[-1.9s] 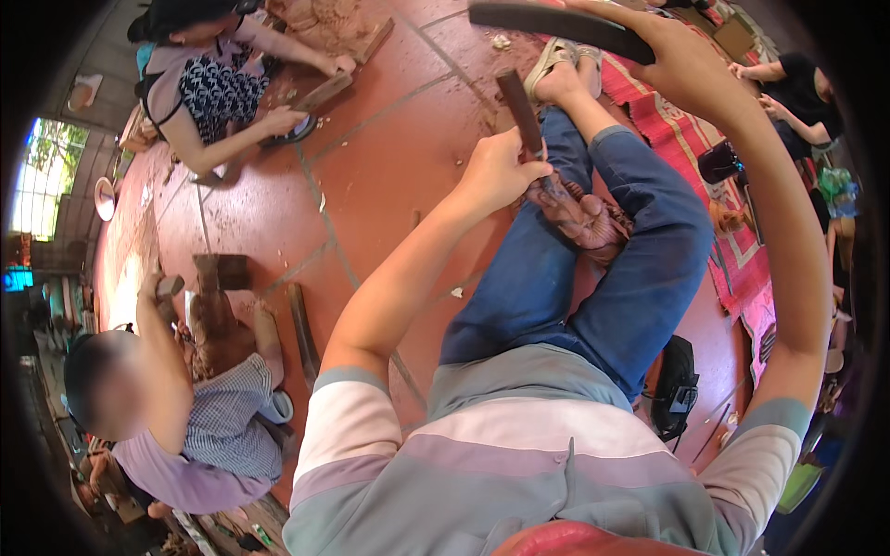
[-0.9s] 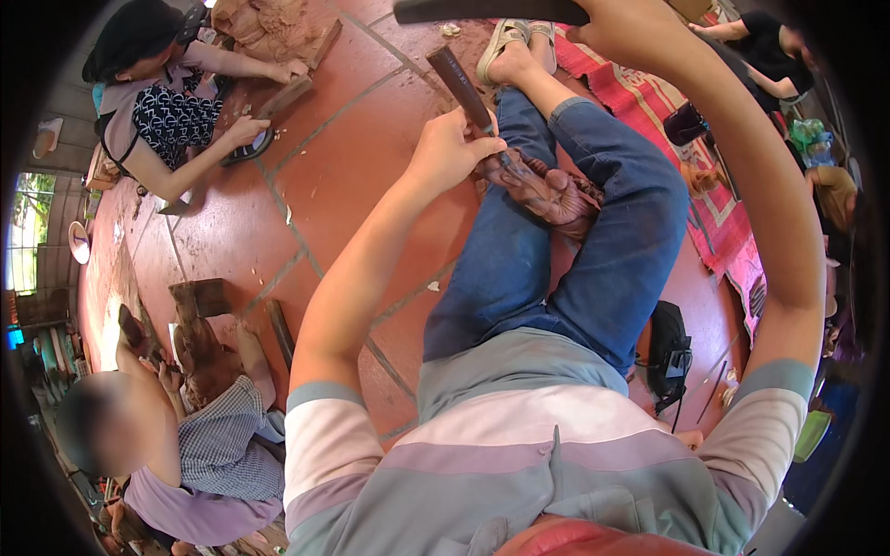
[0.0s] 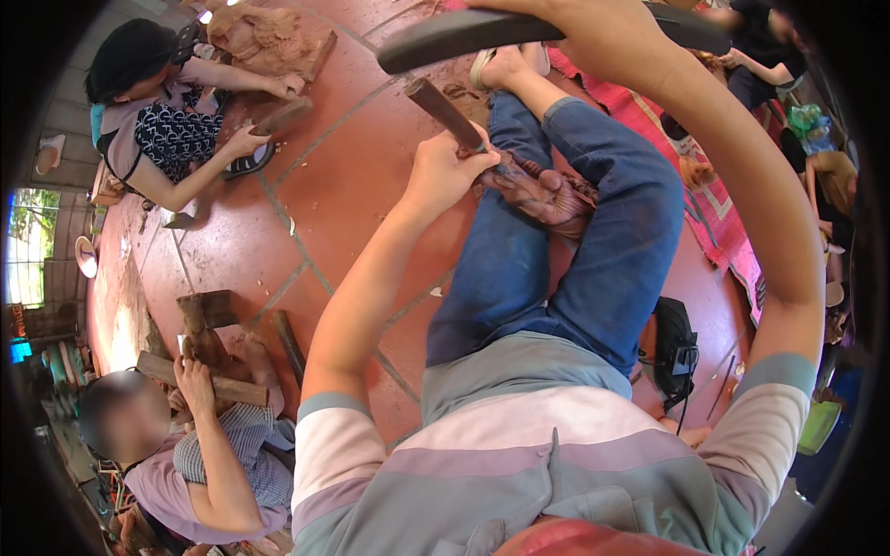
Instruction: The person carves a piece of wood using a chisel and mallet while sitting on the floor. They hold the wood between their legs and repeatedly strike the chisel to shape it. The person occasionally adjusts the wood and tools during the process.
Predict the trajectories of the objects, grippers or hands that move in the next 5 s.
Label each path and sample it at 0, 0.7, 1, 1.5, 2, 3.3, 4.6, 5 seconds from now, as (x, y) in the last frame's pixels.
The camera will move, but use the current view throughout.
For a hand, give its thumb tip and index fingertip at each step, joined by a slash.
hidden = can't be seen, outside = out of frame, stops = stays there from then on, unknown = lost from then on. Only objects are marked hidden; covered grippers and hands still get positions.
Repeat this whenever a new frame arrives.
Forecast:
wooden-handled chisel: (458, 125) (456, 111) (462, 111) (476, 143) (437, 168) (487, 148) (434, 143) (395, 109)
long black bar mallet: (556, 25) (558, 26) (554, 22) (572, 48) (683, 111) (682, 234) (669, 181) (662, 169)
left hand: (491, 155)/(482, 145) (487, 146)/(477, 132) (491, 146)/(482, 134) (507, 177)/(500, 166) (480, 182)/(472, 169) (520, 178)/(503, 176) (448, 138)/(440, 132) (406, 128)/(413, 102)
right hand: (540, 35)/outside (532, 38)/outside (556, 28)/outside (563, 50)/(505, 19) (663, 126)/(662, 94) (663, 241)/(660, 230) (661, 189)/(673, 170) (652, 188)/(659, 164)

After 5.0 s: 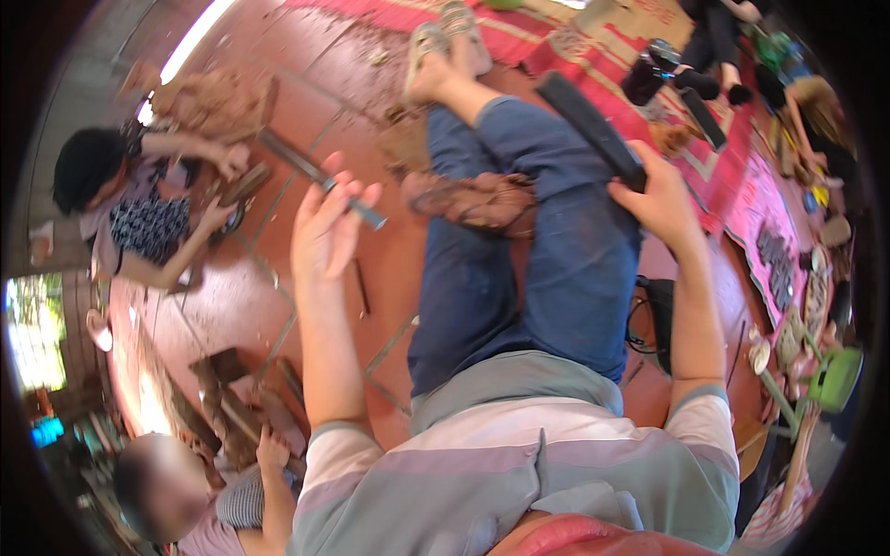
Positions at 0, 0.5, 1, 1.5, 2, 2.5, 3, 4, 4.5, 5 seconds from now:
wooden-handled chisel: (320, 177) (366, 165) (362, 162) (380, 150) (383, 151) (367, 164) (381, 160) (371, 173) (361, 176) (433, 162)
long black bar mallet: (623, 160) (626, 159) (496, 25) (357, 39) (386, 27) (401, 45) (391, 41) (450, 36) (396, 84) (658, 138)
left hand: (334, 195)/(338, 161) (408, 165)/(401, 167) (406, 172)/(392, 171) (423, 166)/(408, 163) (429, 169)/(414, 168) (413, 169)/(401, 169) (431, 176)/(417, 173) (417, 176)/(405, 172) (396, 174)/(387, 167) (457, 189)/(420, 163)
right hand: (615, 186)/(619, 154) (629, 188)/(620, 150) (486, 20)/outside (383, 42)/(333, 40) (422, 43)/(368, 35) (406, 52)/(368, 44) (411, 52)/(357, 44) (452, 69)/(388, 42) (437, 87)/(401, 62) (659, 167)/(662, 128)

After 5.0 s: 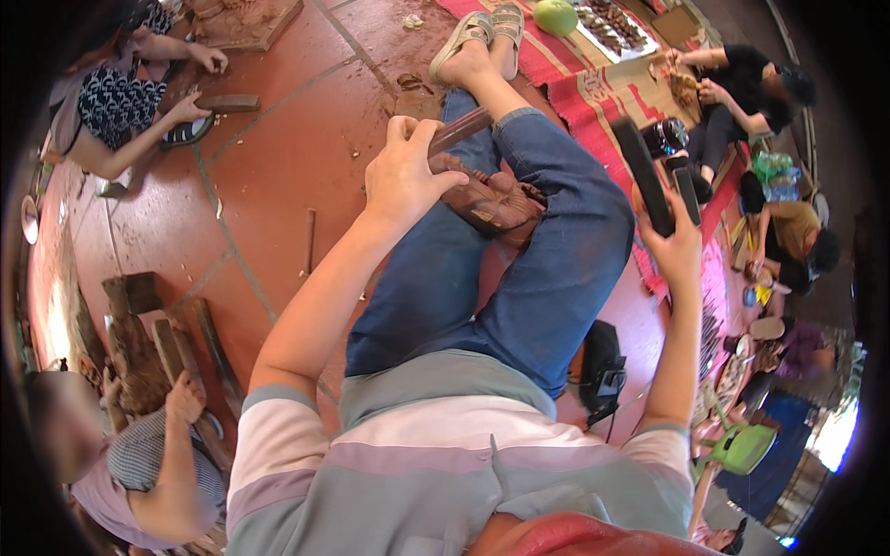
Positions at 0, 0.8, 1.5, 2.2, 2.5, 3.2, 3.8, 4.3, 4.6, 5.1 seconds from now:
wooden-handled chisel: (445, 136) (560, 232) (531, 230) (528, 222) (421, 124) (386, 138) (403, 120) (383, 113) (395, 121) (434, 92)
long black bar mallet: (654, 197) (643, 264) (641, 293) (633, 283) (640, 254) (627, 239) (548, 89) (622, 129) (612, 120) (598, 109)
left hand: (457, 171)/(432, 132) (602, 283)/(620, 255) (583, 243)/(562, 245) (593, 248)/(571, 232) (382, 54)/(422, 53) (315, 78)/(360, 105) (432, 79)/(426, 115) (327, 43)/(362, 65) (363, 54)/(382, 73) (459, 53)/(448, 70)
right hand: (645, 221)/(660, 191) (619, 297)/(644, 265) (645, 275)/(644, 266) (636, 268)/(644, 251) (615, 276)/(637, 235) (602, 272)/(616, 227) (572, 121)/(539, 73) (629, 164)/(620, 108) (623, 154)/(610, 97) (601, 72)/(614, 19)

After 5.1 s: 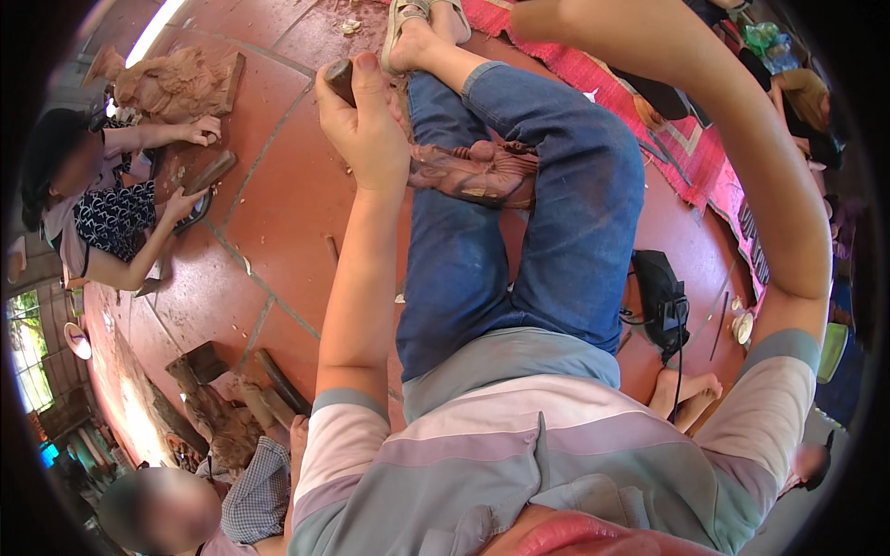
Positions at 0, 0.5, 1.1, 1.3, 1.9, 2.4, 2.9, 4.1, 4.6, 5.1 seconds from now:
wooden-handled chisel: (362, 100) (358, 104) (371, 91) (502, 131) (489, 200) (496, 194) (505, 187) (506, 192) (455, 141) (342, 138)
long black bar mallet: (524, 41) (502, 37) (630, 100) (680, 164) (647, 221) (654, 238) (665, 220) (637, 225) (587, 177) (640, 180)
left hand: (362, 55)/(366, 72) (355, 60)/(353, 71) (356, 56)/(352, 56) (544, 146)/(530, 119) (576, 220)/(545, 230) (561, 179)/(541, 205) (540, 152)/(533, 187) (557, 166)/(540, 199) (425, 85)/(477, 138) (264, 103)/(308, 121)
right hand: (475, 6)/outside (513, 57)/(488, 19) (641, 138)/(622, 65) (648, 195)/(657, 156) (634, 228)/(644, 196) (637, 216)/(646, 197) (624, 209)/(632, 178) (625, 211)/(633, 189) (603, 195)/(594, 150) (619, 200)/(621, 167)

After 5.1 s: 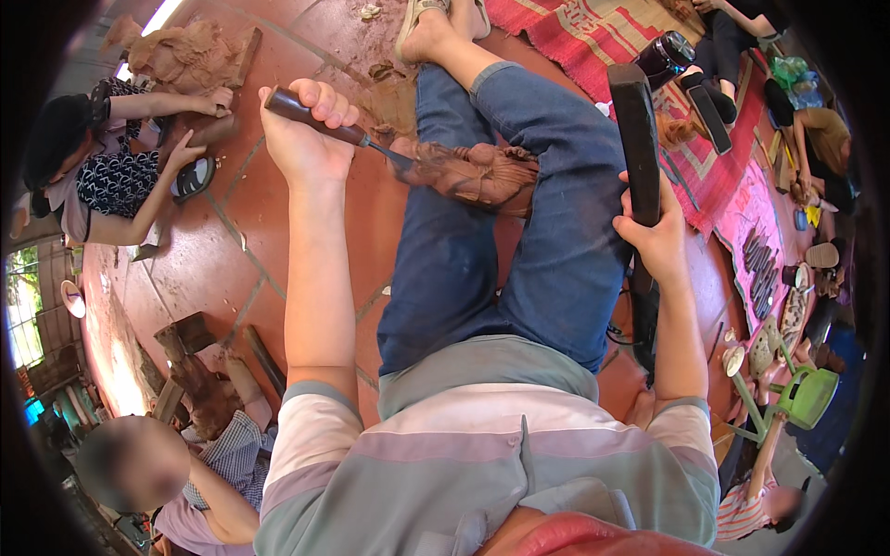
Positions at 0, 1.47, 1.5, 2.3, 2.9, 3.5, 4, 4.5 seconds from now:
wooden-handled chisel: (338, 128) (355, 114) (359, 112) (350, 123) (358, 125) (342, 133) (360, 118) (358, 116)
long black bar mallet: (644, 202) (385, 1) (393, 0) (560, 25) (425, 22) (459, 7) (413, 12) (461, 20)
left hand: (264, 87)/(304, 108) (313, 69)/(333, 80) (314, 68)/(334, 79) (288, 83)/(332, 97) (307, 80)/(329, 93) (295, 93)/(305, 104) (313, 73)/(333, 85) (293, 70)/(307, 85)
right hand: (619, 220)/(626, 186) (422, 28)/(345, 3) (423, 28)/(346, 3) (443, 20)/outside (436, 34)/(365, 10) (439, 32)/outside (422, 32)/outside (438, 38)/outside

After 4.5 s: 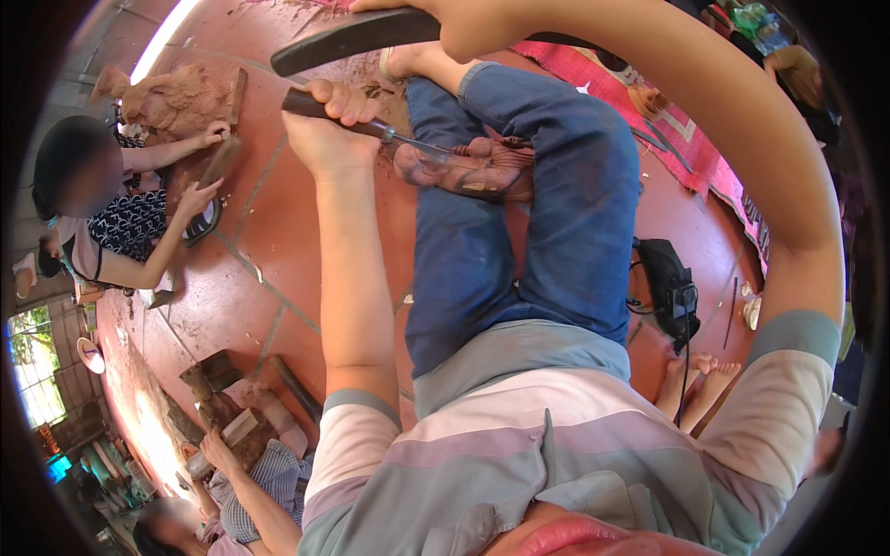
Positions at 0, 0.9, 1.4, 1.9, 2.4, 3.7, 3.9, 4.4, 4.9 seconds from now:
wooden-handled chisel: (364, 125) (371, 110) (350, 148) (357, 137) (346, 122) (359, 126) (363, 128) (354, 178) (354, 205)
long black bar mallet: (445, 25) (492, 20) (630, 109) (626, 107) (627, 113) (630, 114) (631, 115) (637, 120) (635, 122)
left hand: (299, 90)/(315, 101) (302, 73)/(323, 88) (276, 125)/(309, 142) (295, 103)/(327, 130) (278, 80)/(309, 109) (302, 81)/(337, 112) (308, 81)/(349, 115) (322, 102)/(376, 150) (378, 192)/(341, 168)
right hand: (429, 43)/outside (513, 57)/outside (616, 144)/(603, 68) (610, 141)/(602, 64) (612, 146)/(604, 67) (611, 143)/(613, 70) (611, 145)/(614, 74) (617, 150)/(614, 81) (613, 153)/(612, 93)

